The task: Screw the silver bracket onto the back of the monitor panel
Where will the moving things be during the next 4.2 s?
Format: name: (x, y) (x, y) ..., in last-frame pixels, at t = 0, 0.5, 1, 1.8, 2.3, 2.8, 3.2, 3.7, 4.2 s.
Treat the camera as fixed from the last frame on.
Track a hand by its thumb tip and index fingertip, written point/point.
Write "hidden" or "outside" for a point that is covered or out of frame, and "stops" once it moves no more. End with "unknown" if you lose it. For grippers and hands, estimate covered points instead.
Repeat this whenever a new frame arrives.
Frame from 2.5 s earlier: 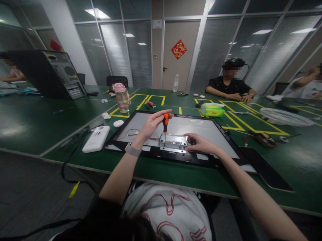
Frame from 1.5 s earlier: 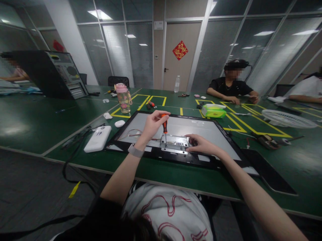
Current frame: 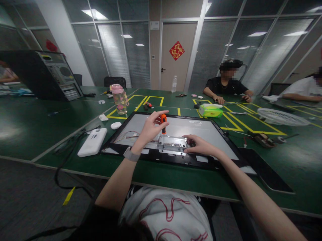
orange and black screwdriver: (164, 127) (170, 127) (177, 130) stops
left hand: (168, 123)/(169, 113) (171, 121)/(169, 111) (179, 128)/(178, 118) (173, 124)/(178, 117) (174, 122)/(178, 119) (174, 122)/(176, 120) (173, 122)/(177, 118) (175, 125)/(179, 120) (174, 122)/(177, 120)

